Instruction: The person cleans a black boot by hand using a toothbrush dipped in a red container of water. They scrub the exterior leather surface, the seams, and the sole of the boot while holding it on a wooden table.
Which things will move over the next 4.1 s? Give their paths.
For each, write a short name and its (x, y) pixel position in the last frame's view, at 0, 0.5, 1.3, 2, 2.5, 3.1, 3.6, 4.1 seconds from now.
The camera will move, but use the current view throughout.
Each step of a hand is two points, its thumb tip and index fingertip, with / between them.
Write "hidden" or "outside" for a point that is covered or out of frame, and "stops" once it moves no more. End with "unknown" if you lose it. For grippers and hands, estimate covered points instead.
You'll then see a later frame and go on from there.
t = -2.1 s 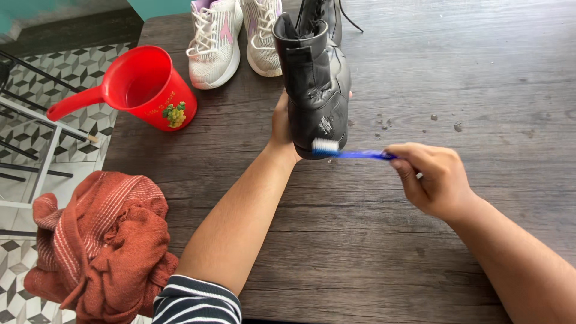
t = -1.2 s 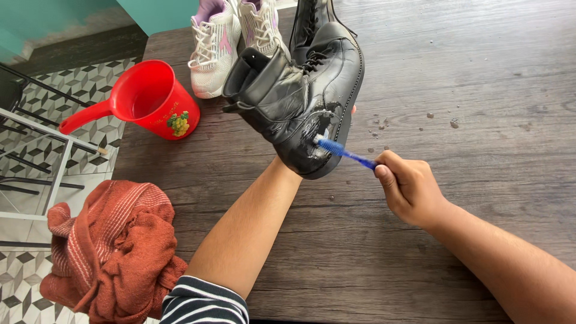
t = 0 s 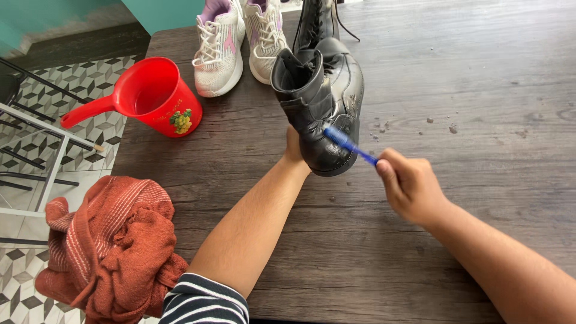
black leather boot: (322, 106) (336, 81) (331, 85) (338, 95) (349, 115) stops
blue toothbrush: (360, 152) (373, 133) (396, 131) (385, 152) (390, 147) (370, 153) (389, 130) (398, 120)
left hand: (299, 99)/(314, 95) (300, 86)/(321, 93) (301, 91)/(319, 90) (308, 93)/(327, 91) (329, 103)/(347, 97) (326, 104)/(335, 99) (329, 104)/(338, 100) (330, 105)/(340, 101)
right hand: (383, 157)/(384, 174) (393, 149)/(394, 162) (422, 143)/(425, 153) (417, 150)/(418, 157) (424, 147)/(426, 156) (401, 148)/(409, 161) (426, 129)/(425, 140) (427, 127)/(429, 137)

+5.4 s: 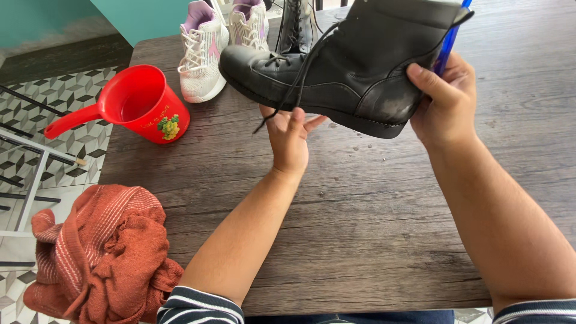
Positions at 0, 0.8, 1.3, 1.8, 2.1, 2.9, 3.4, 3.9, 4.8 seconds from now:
black leather boot: (351, 72) (271, 69) (273, 72) (271, 71) (272, 73) (271, 73) (276, 72) (279, 76) (286, 91)
blue toothbrush: (449, 40) (389, 71) (336, 102) (334, 99) (347, 86) (351, 89) (349, 98) (349, 100) (335, 125)
left hand: (300, 110)/(279, 91) (259, 94)/(260, 89) (265, 100)/(263, 96) (267, 99)/(264, 93) (270, 103)/(266, 96) (261, 99)/(262, 92) (248, 105)/(273, 95) (241, 103)/(271, 91) (243, 101)/(267, 88)
right hand: (411, 70)/(409, 50) (407, 82)/(392, 114) (358, 111)/(363, 133) (357, 107)/(364, 132) (359, 99)/(366, 128) (365, 100)/(375, 124) (371, 105)/(381, 124) (372, 105)/(384, 126) (362, 115)/(383, 136)

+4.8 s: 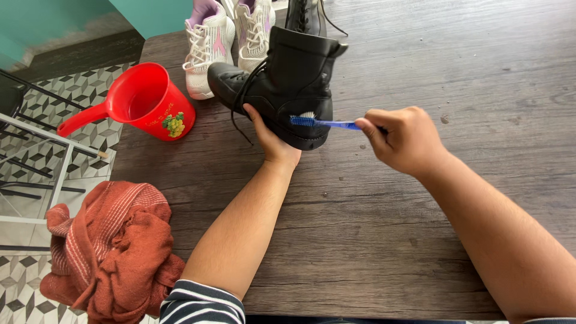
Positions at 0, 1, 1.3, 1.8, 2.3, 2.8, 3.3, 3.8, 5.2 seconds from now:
black leather boot: (286, 88) (282, 89) (278, 86) (282, 80) (278, 80) (279, 76) (282, 82) (280, 85) (305, 106)
blue toothbrush: (337, 124) (350, 105) (345, 112) (353, 99) (348, 110) (344, 107) (341, 117) (348, 115) (346, 144)
left hand: (242, 99)/(267, 85) (240, 107)/(272, 86) (249, 112)/(257, 97) (253, 107)/(268, 96) (253, 101)/(269, 100) (259, 104)/(264, 103) (252, 103)/(267, 99) (240, 110)/(262, 88) (272, 94)/(326, 91)
right hand: (365, 114)/(388, 136) (371, 112)/(384, 132) (369, 112)/(388, 136) (381, 105)/(398, 128) (372, 106)/(395, 131) (369, 107)/(387, 133) (367, 110)/(389, 134) (373, 116)/(390, 136) (372, 141)/(374, 145)

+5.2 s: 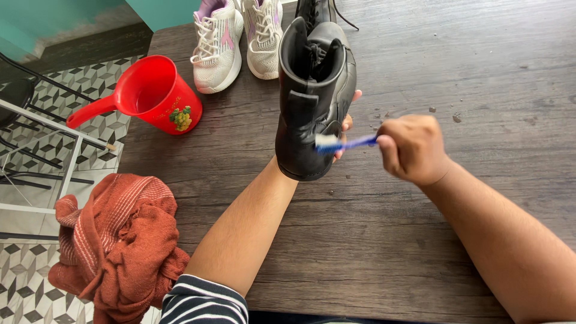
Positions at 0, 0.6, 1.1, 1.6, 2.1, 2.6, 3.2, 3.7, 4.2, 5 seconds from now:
black leather boot: (313, 103) (341, 101) (351, 89) (357, 95) (336, 50) (333, 50) (331, 46) (333, 49) (328, 41) (344, 59)
blue toothbrush: (355, 143) (419, 63) (418, 32) (417, 49) (408, 56) (381, 64) (366, 78) (374, 71) (375, 69) (391, 76)
left hand: (280, 91)/(335, 88) (300, 92)/(342, 89) (323, 106)/(340, 118) (337, 135)/(317, 98) (323, 103)/(297, 87) (319, 99)/(294, 86) (315, 96)/(292, 86) (319, 98)/(292, 87) (313, 96)/(291, 85) (316, 112)/(297, 89)
right hand: (382, 141)/(383, 144) (421, 102)/(416, 101) (404, 76)/(408, 64) (398, 76)/(409, 66) (427, 73)/(418, 89) (395, 84)/(398, 98) (386, 88)/(395, 103) (390, 87)/(399, 104) (391, 86)/(401, 103) (417, 79)/(425, 103)

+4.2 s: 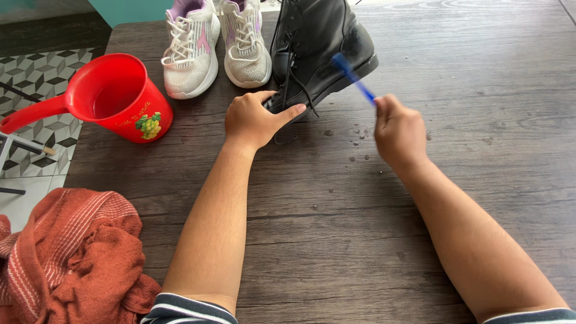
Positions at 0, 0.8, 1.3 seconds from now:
black leather boot: (317, 54) (331, 73) (331, 71)
blue toothbrush: (360, 85) (375, 92) (387, 84)
left hand: (301, 108)/(276, 95) (302, 124)/(282, 98) (301, 126)/(281, 99)
right hand: (375, 102)/(382, 119) (399, 98)/(405, 120) (406, 96)/(411, 120)

